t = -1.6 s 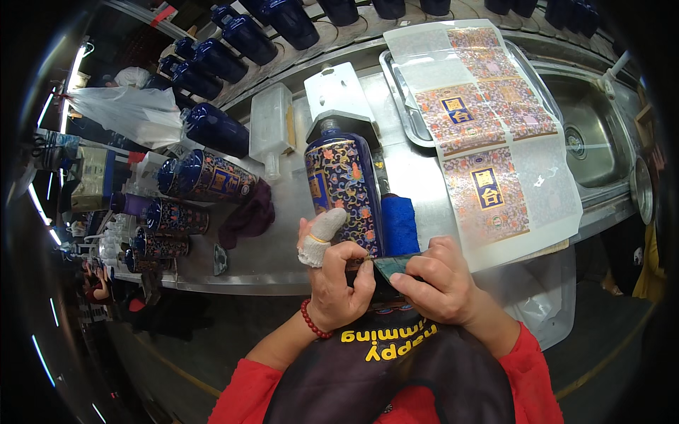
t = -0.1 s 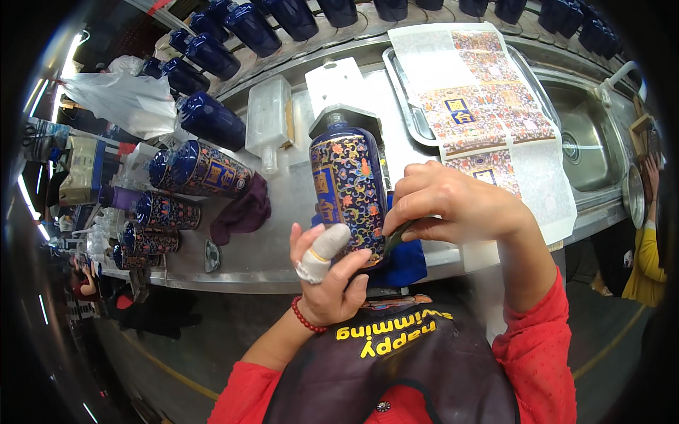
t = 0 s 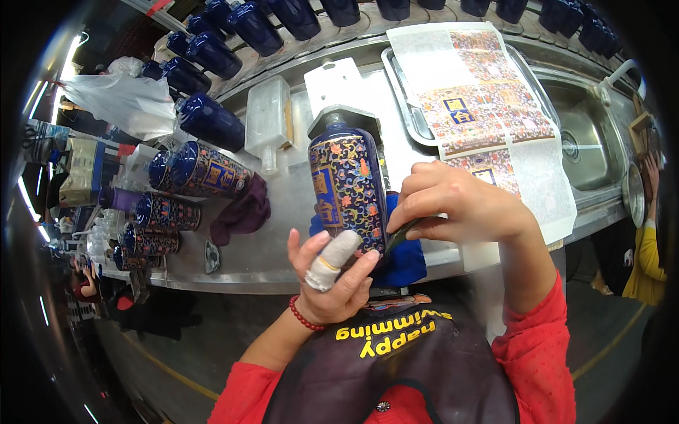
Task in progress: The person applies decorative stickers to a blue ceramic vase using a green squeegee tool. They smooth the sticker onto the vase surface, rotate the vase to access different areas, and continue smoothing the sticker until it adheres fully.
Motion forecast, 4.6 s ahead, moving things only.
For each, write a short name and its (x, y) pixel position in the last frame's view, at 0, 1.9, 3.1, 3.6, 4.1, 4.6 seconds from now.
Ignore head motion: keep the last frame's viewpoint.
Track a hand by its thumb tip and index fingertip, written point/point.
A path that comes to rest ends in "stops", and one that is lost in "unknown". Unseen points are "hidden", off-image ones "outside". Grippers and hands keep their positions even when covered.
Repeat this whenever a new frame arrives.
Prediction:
green squeegee: (396, 240) hidden (357, 169) (421, 178) (412, 225) (372, 303)
left hand: (366, 273)/(373, 257) (352, 273)/(330, 196) (374, 265)/(356, 227) (376, 262)/(335, 210) (383, 261)/(324, 191) (371, 258)/(317, 191)
right hand: (412, 237)/(397, 227) (397, 225)/(384, 188) (360, 159)/(358, 138) (413, 165)/(417, 153) (408, 231)/(412, 209) (390, 302)/(375, 288)

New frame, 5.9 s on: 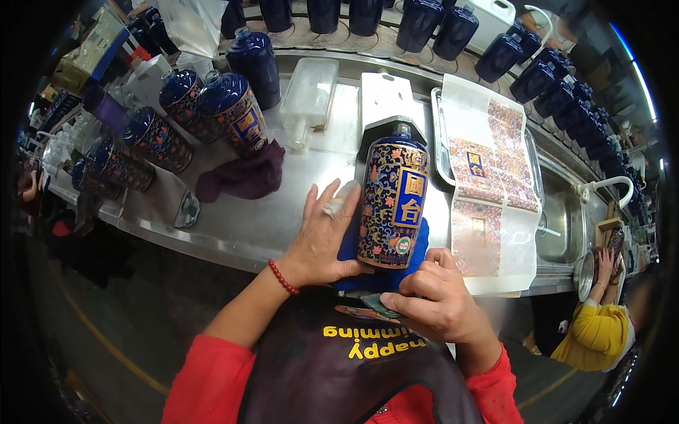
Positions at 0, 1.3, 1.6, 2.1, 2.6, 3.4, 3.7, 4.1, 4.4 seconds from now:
green squeegee: (382, 304) (431, 266) (434, 259) (438, 250) (440, 233) (436, 212) (421, 195) (439, 212) (442, 216)
left hand: (373, 274)/(358, 186) (382, 263)/(355, 182) (392, 308)/(398, 249) (415, 289)/(406, 216) (414, 253)/(383, 164) (400, 246)/(372, 159) (413, 236)/(387, 148) (393, 249)/(413, 171) (410, 194)/(422, 140)
right hand: (397, 303)/(392, 286) (421, 271)/(430, 254) (428, 263)/(436, 249) (441, 246)/(443, 242) (448, 221)/(444, 217) (438, 195)/(434, 188) (426, 175)/(425, 167) (446, 197)/(444, 186) (449, 202)/(449, 189)

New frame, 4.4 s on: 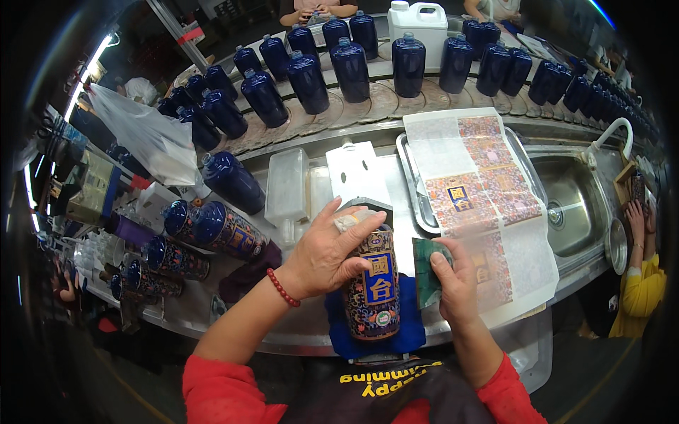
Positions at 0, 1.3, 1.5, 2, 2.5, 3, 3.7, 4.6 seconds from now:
blue ceramic vase with floral pattern: (371, 279) (367, 274) (366, 274) (365, 273) (366, 271) (367, 275) (364, 259) (363, 275)
green squeegee: (430, 270) (415, 292) (415, 292) (414, 293) (414, 291) (415, 292) (426, 285) hidden
left hand: (375, 273)/(380, 214) (376, 327)/(358, 288) (372, 329)/(375, 294) (368, 329)/(386, 312) (381, 346)/(385, 319) (394, 334)/(362, 256) (422, 309)/(413, 245) (374, 342)/(336, 289)
right hand: (431, 255)/(430, 241) (414, 281)/(415, 261) (412, 281)/(413, 263) (412, 280)/(413, 264) (412, 280)/(414, 263) (412, 283)/(415, 265) (425, 279)/(425, 262) (526, 177)/(518, 164)

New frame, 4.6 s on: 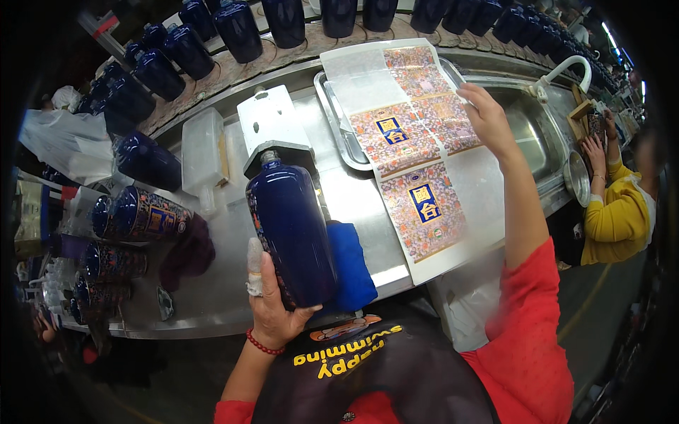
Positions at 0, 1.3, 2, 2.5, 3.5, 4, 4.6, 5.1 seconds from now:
blue ceramic vase with floral pattern: (291, 231) (283, 245) (279, 240) (299, 228) (287, 235) stops
floral decal sticker: (416, 70) (448, 49) (503, 129) (512, 105) (288, 331) (303, 240) (307, 232) (271, 237)
left hand: (321, 304)/(264, 252) (288, 328)/(246, 265) (294, 318)/(239, 245) (331, 293)/(263, 239) (268, 336)/(307, 241) (261, 214)/(264, 215) (269, 188)/(266, 193) (326, 284)/(295, 230)
right hand: (468, 105)/(458, 92) (471, 34)/(477, 38) (517, 144)/(519, 141) (529, 92)/(535, 95) (391, 300)/(408, 299) (329, 182)/(345, 178) (338, 174)/(347, 172) (326, 249)/(293, 206)

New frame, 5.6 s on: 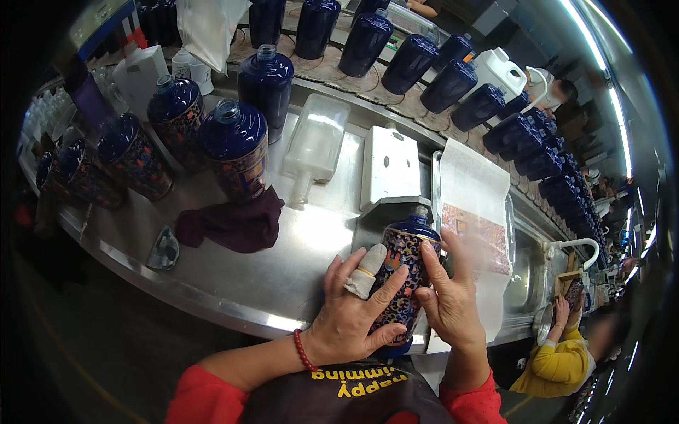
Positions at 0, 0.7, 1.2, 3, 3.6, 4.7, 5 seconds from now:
left hand: (405, 330)/(403, 270) (415, 309)/(410, 241) (422, 306)/(409, 235) (378, 304)/(375, 246) (384, 332)/(376, 256) stops
right hand: (411, 291)/(421, 248) (414, 288)/(426, 244) (413, 289)/(427, 242) (417, 301)/(431, 256) (411, 307)/(429, 254) (401, 328)/(427, 258) (400, 329)/(424, 262)

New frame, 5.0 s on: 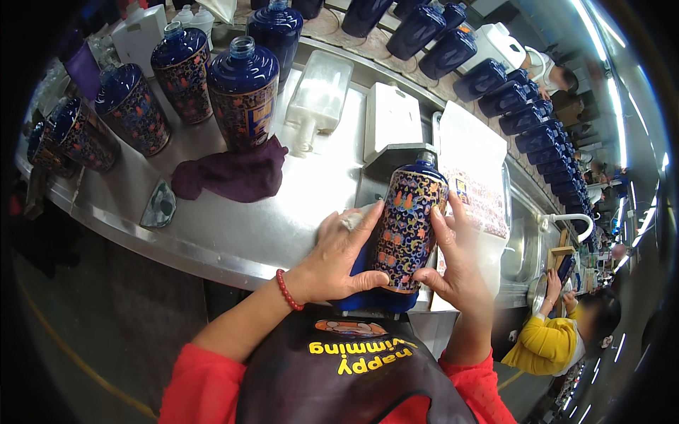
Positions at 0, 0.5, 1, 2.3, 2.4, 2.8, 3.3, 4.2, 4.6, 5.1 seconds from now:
left hand: (387, 283)/(375, 203) (393, 287)/(376, 205) (394, 290)/(380, 206) (384, 320)/(404, 291) (383, 325)/(400, 302) (375, 315)/(388, 294) (364, 306)/(385, 292) (366, 309)/(380, 291) (366, 315)/(375, 281) (368, 319)/(376, 280)
right hand: (406, 280)/(429, 210) (412, 279)/(434, 209) (457, 217)/(456, 196) (452, 259)/(442, 231) (449, 265)/(437, 239) (422, 291)/(414, 271) (422, 293)/(412, 272) stops

